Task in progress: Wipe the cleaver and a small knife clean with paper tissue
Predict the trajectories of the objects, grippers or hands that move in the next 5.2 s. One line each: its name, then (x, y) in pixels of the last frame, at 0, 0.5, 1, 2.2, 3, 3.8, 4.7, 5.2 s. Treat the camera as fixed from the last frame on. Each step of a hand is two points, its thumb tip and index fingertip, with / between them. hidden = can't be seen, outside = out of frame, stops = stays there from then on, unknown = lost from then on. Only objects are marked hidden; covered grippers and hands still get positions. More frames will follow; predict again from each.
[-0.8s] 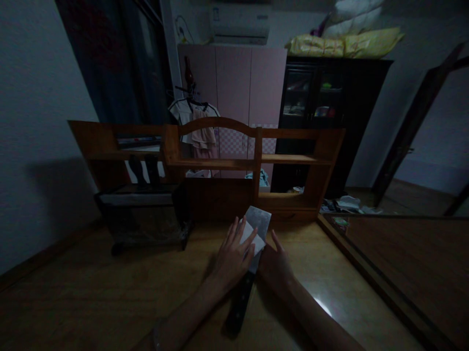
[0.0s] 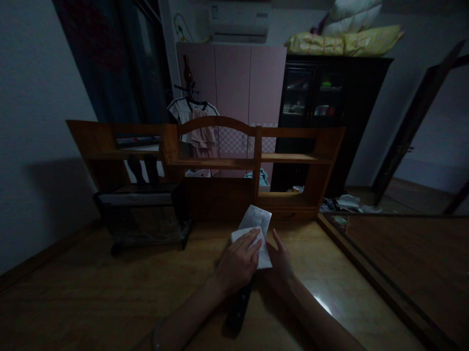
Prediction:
steel cleaver with black handle: (251, 255) (250, 254) (254, 248) hidden (255, 247) stops
white paper tissue: (254, 247) (256, 253) (251, 245) (258, 256) (248, 261) (252, 255) (250, 257) (257, 245)
left hand: (258, 255)/(266, 240) (258, 263)/(269, 256) (251, 251)/(259, 243) (255, 255)/(264, 261) (240, 240)/(247, 262) (250, 248)/(259, 260) (252, 250)/(259, 264) (257, 256)/(266, 240)

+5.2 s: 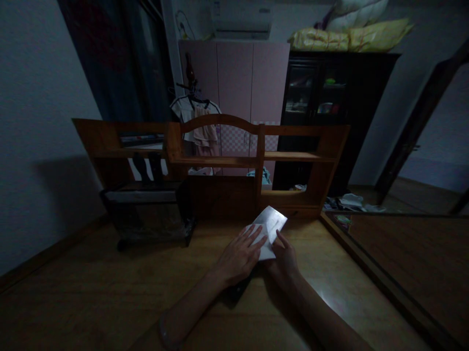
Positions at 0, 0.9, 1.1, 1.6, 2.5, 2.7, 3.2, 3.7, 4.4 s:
white paper tissue: (260, 243) (260, 245) (262, 248) (260, 253) (252, 236) (249, 236) (249, 234) stops
left hand: (260, 253)/(269, 238) (263, 263)/(277, 245) (265, 267)/(278, 250) (262, 264)/(272, 267) (250, 244)/(260, 235) (248, 240)/(256, 234) (247, 239)/(256, 235) (246, 239)/(255, 231) (247, 242)/(256, 229)
right hand: (274, 234)/(267, 229) (275, 234)/(271, 235) (276, 233)/(271, 236) (277, 232)/(270, 237) (275, 232)/(266, 229) (269, 234)/(261, 232) (263, 240)/(257, 237) (260, 247)/(259, 234) (265, 232)/(256, 228)

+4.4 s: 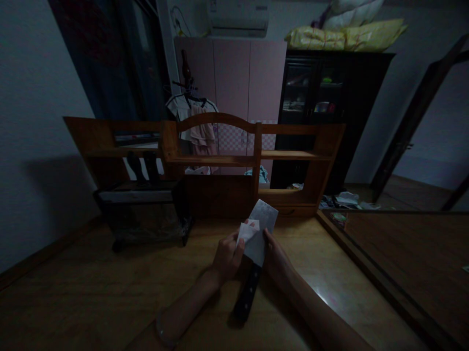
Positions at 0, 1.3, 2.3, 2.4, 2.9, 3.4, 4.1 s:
steel cleaver with black handle: (256, 248) (255, 247) (252, 266) (251, 267) (250, 274) (249, 274) (249, 277)
white paper tissue: (248, 230) (247, 237) (246, 230) (240, 227) (237, 223) stops
left hand: (244, 240)/(253, 227) (245, 244)/(257, 237) (243, 239)/(256, 226) (239, 234)/(250, 223) (235, 231)/(244, 219) (237, 232)/(244, 215) (237, 231)/(243, 215)
right hand: (262, 230)/(253, 227) (272, 230)/(260, 231) (252, 236)/(246, 240) (248, 248)/(247, 247) (248, 256)/(244, 252) stops

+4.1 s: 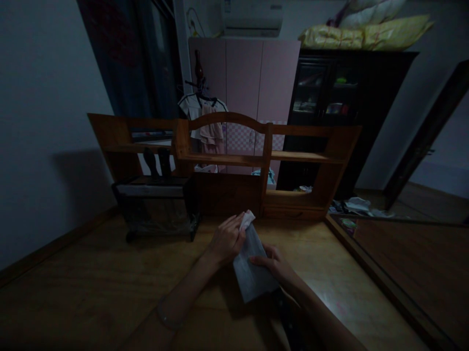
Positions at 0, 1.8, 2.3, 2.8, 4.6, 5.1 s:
steel cleaver with black handle: (256, 277) (254, 278) (259, 270) (261, 260) stops
white paper tissue: (246, 220) hidden (246, 227) (254, 234) (251, 225) (251, 227)
right hand: (254, 259)/(249, 253) (253, 262)/(247, 254) (256, 250)/(252, 249) (263, 242)/(259, 240) (274, 228)/(260, 231) (274, 228)/(257, 230)

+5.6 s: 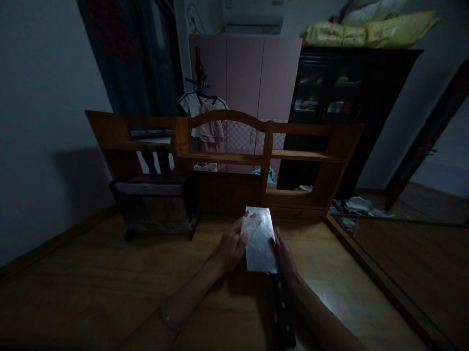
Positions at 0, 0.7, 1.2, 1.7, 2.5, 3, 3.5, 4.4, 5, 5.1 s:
steel cleaver with black handle: (261, 256) (256, 257) hidden hidden (256, 258) stops
left hand: (249, 234)/(256, 218) (245, 231)/(252, 217) (244, 231)/(251, 217) (244, 231)/(252, 218) (245, 230)/(251, 216) (245, 231)/(252, 218) (243, 229)/(250, 216) (239, 231)/(247, 220) (254, 240)/(262, 223) (256, 243)/(265, 224)
right hand: (274, 228)/(257, 231) (263, 234)/(252, 232) unknown

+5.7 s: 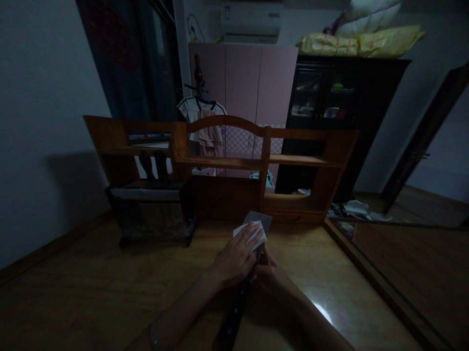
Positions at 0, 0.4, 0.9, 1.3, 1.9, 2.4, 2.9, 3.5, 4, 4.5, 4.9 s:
steel cleaver with black handle: (250, 260) (252, 259) (252, 259) (252, 258) (253, 258) (254, 256) (252, 262) (248, 270) (245, 271) (244, 277) (246, 274)
white paper tissue: (251, 235) (254, 236) (254, 238) (256, 237) (256, 238) (254, 237) (257, 240) (252, 234) (240, 227) (246, 231) (242, 228)
left hand: (255, 254)/(266, 231) (254, 256)/(269, 236) (254, 259)/(271, 240) (257, 258)/(272, 236) (255, 260)/(274, 240) (253, 256)/(268, 236) (256, 258)/(271, 245) (252, 247)/(262, 233) (240, 236)/(247, 233) (246, 241)/(253, 230) (242, 237)/(249, 231)
right hand: (253, 274)/(255, 235) (255, 273)/(252, 241) (256, 273)/(251, 248) (256, 274)/(253, 240) (257, 272)/(252, 244) (259, 265)/(257, 236) (259, 267)/(257, 247) (256, 271)/(249, 245) (252, 272)/(246, 245) (248, 284)/(242, 250) (249, 276)/(245, 249)

